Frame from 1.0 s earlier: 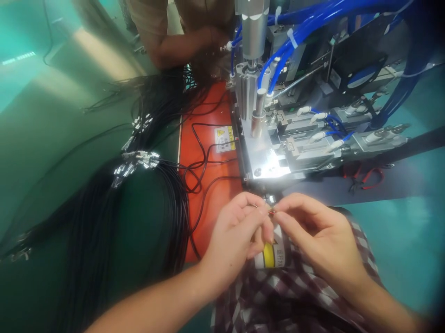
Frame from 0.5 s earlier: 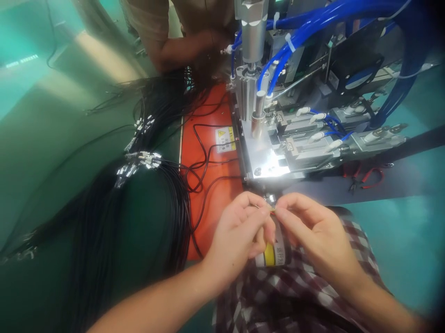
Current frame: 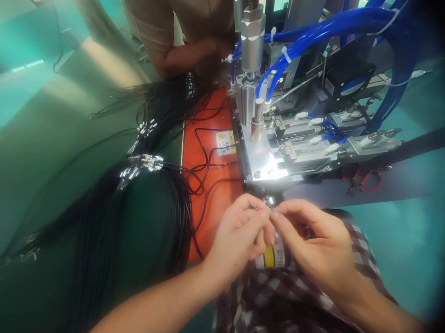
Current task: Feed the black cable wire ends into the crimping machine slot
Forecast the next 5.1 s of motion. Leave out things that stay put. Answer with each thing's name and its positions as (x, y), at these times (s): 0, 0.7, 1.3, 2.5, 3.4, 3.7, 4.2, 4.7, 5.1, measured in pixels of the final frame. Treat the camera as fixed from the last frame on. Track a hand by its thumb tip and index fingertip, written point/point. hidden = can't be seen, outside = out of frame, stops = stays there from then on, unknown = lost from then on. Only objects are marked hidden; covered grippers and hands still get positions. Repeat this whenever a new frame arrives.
left hand: (270, 209)/(266, 215) (255, 205)/(266, 205) (256, 209)/(266, 209) (260, 210)/(265, 205) (253, 210)/(266, 204) stops
right hand: (276, 217)/(277, 221) (276, 197)/(285, 212) (276, 198)/(283, 211) (277, 198)/(278, 205) (280, 202)/(280, 205) (277, 200)/(281, 206) (283, 202)/(283, 202) (278, 198)/(282, 205) (279, 197)/(281, 204)

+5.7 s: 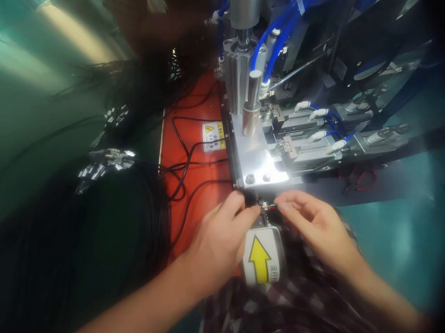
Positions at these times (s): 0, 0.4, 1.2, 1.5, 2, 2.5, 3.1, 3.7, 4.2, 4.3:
right hand: (277, 203)/(277, 209) (274, 203)/(274, 209) (278, 206)/(278, 210) (273, 202)/(274, 210) (272, 200)/(272, 208) (271, 200)/(272, 209) (269, 202)/(265, 204) (268, 201)/(270, 207) stops

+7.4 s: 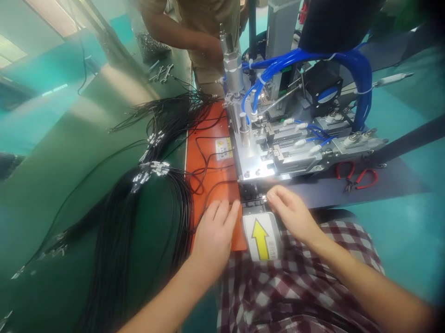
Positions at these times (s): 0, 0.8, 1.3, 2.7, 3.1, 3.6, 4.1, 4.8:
left hand: (223, 222)/(237, 204) (225, 221)/(237, 205) (226, 220)/(237, 205) (221, 220)/(235, 204) (220, 214)/(233, 197) (218, 202)/(233, 187) (211, 201)/(227, 177) (211, 195)/(228, 179)
right hand: (266, 194)/(276, 209) (268, 194)/(276, 208) (274, 208)/(265, 210) (301, 224)/(309, 245) (304, 241)/(305, 262) (270, 295)/(286, 312) outside (232, 332)/outside

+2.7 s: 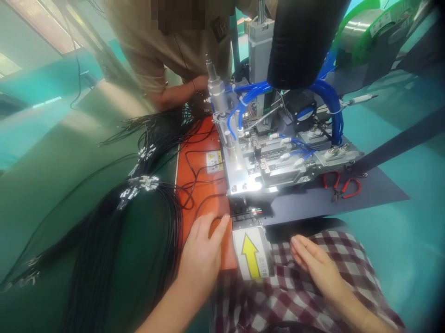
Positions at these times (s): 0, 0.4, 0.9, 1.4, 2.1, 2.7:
black cable with metal connector: (202, 203) (203, 201) (201, 206) (198, 210) (195, 214) (192, 211)
black cable with metal connector: hidden hidden hidden hidden outside (221, 313)
left hand: (211, 236)/(224, 218) (209, 229)/(223, 211) (208, 216)/(223, 200) (200, 215)/(216, 190) (200, 210)/(216, 194) (202, 301)/(209, 300)
right hand: (291, 237)/(300, 259) (295, 254)/(298, 277) (263, 318)/outside outside outside outside

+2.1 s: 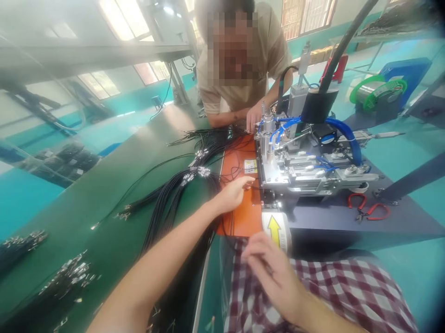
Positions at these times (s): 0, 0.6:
black cable with metal connector: (226, 254) (252, 251)
left hand: (242, 189)/(255, 181) (239, 242)/(242, 245)
right hand: (253, 258)/(244, 262) (266, 271)/(257, 275)

